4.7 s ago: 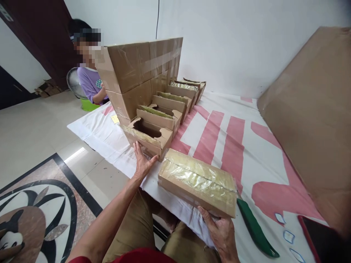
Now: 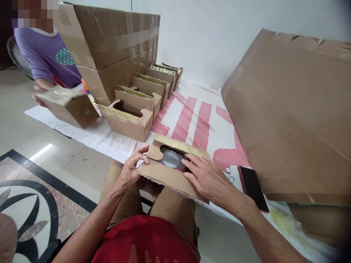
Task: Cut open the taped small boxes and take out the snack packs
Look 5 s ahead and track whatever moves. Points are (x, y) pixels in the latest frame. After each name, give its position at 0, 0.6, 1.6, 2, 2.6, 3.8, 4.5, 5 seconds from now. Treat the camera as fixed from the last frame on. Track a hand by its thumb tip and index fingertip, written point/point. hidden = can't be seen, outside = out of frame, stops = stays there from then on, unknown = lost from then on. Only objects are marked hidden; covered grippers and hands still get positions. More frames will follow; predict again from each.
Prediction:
small cardboard box with yellowish tape: (173, 168) (177, 162) hidden hidden (186, 123) stops
pink wet wipes pack: (172, 159) (171, 156) (196, 138) (233, 156) (183, 160) (155, 38) (121, 140) (120, 136)
left hand: (151, 164)/(147, 165) (143, 162)/(149, 166) unknown
right hand: (188, 169)/(182, 161) (176, 163)/(170, 155) (203, 141)/(205, 121) (241, 161)/(250, 136) (194, 176)/(203, 143) (167, 77)/(194, 35) (133, 154)/(134, 140) (138, 153)/(131, 141)

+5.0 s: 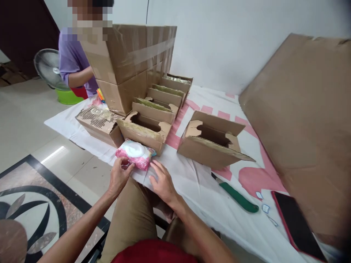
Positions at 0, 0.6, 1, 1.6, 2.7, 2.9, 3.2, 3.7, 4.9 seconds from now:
small cardboard box with yellowish tape: (211, 142) (210, 156) (201, 184) (202, 182) (93, 199) (101, 178) (119, 172) (121, 165) (140, 150)
left hand: (133, 164)/(128, 162) (156, 185)/(154, 173) (174, 200)/(161, 170) (180, 190)/(166, 170) (49, 204)/(48, 190) (67, 178)/(65, 169) (93, 164)/(92, 157) (89, 158)/(90, 151) (138, 170)/(113, 154)
right hand: (154, 174)/(148, 161) (225, 161)/(222, 164) (236, 221)/(246, 196) (229, 189)/(231, 173) unknown

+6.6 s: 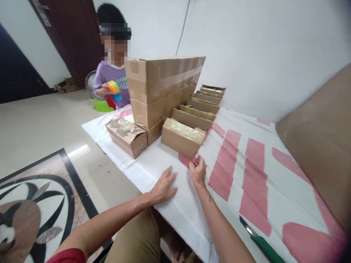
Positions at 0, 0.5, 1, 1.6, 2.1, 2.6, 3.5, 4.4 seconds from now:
green-handled knife: (263, 244) (263, 244) (263, 244) (264, 254) (286, 261) (223, 202) hidden (269, 260)
small cardboard box with torn corrugated top: (127, 136) (127, 136) (159, 171) (219, 213) (217, 210) (209, 207) (214, 211) (217, 212)
left hand: (176, 188)/(176, 174) (107, 127)/(102, 125) (137, 173)/(134, 167) (184, 196)/(179, 179) (183, 189)/(189, 179) (181, 191)/(188, 176) (182, 190)/(189, 178) (183, 191)/(186, 175)
right hand: (190, 161)/(196, 154) (141, 159)/(144, 147) (179, 200)/(182, 184) (267, 262)/(262, 245) outside/(282, 257) (230, 212)/(221, 203) unknown

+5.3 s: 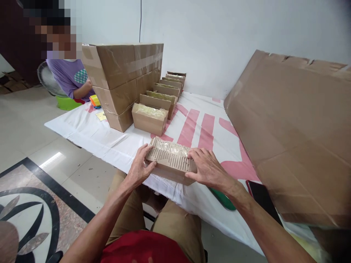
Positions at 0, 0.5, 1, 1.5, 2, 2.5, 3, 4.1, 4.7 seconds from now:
small cardboard box with torn corrugated top: (171, 160) (174, 162) (173, 161) (173, 161) (174, 162) (174, 161) (174, 162) (175, 161) (175, 174)
left hand: (153, 161)/(153, 146) (145, 168)/(153, 164) (143, 156)/(148, 155) (175, 139)/(180, 140) (177, 138)/(180, 140) (176, 135)/(180, 133) (176, 137)/(179, 139) (146, 147)/(149, 148) (147, 166)/(152, 163)
right hand: (187, 169)/(187, 161) (194, 166)/(192, 167) (190, 148)/(184, 148) (194, 144)/(184, 142) (188, 146)/(185, 143) (187, 138)/(186, 140) (185, 138)/(183, 139) (203, 158)/(196, 156) (187, 155)/(183, 140)

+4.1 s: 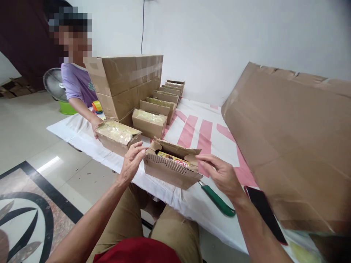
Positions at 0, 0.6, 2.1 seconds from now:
small cardboard box with torn corrugated top: (173, 165) (173, 178) (182, 196)
yellow snack pack: (173, 159) (173, 157) (285, 56)
left hand: (145, 151)/(148, 152) (145, 170)/(150, 167) (221, 52)/(208, 44)
right hand: (199, 162)/(193, 160) (184, 159)/(180, 144) (298, 89)/(315, 50)

